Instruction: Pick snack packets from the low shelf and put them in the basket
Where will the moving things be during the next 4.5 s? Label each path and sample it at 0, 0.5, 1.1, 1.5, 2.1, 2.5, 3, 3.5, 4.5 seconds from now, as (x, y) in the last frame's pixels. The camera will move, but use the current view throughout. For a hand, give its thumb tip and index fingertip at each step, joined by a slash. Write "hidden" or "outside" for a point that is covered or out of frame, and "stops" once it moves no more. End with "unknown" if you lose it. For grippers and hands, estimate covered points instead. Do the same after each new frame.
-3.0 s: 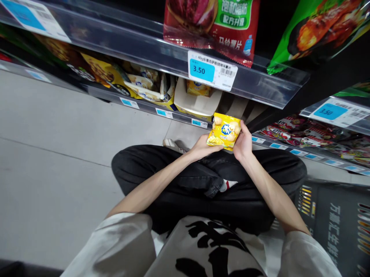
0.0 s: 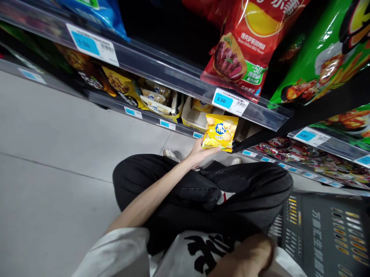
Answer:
left hand: (222, 150)/(219, 142) (222, 149)/(219, 143) (220, 147)/(218, 139) (222, 150)/(219, 145) (223, 148)/(219, 152) (222, 147)/(218, 146) (225, 148)/(220, 147) (225, 148)/(221, 146) (214, 136)/(214, 133)

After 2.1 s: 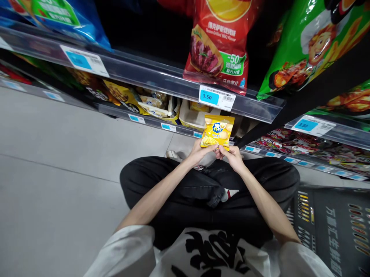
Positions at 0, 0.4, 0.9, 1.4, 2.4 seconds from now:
left hand: (219, 146)/(217, 150) (219, 145)/(216, 144) (221, 145)/(217, 144) (221, 146)/(218, 144) (210, 134)/(211, 131)
right hand: (220, 147)/(216, 154) (219, 146)/(217, 149) stops

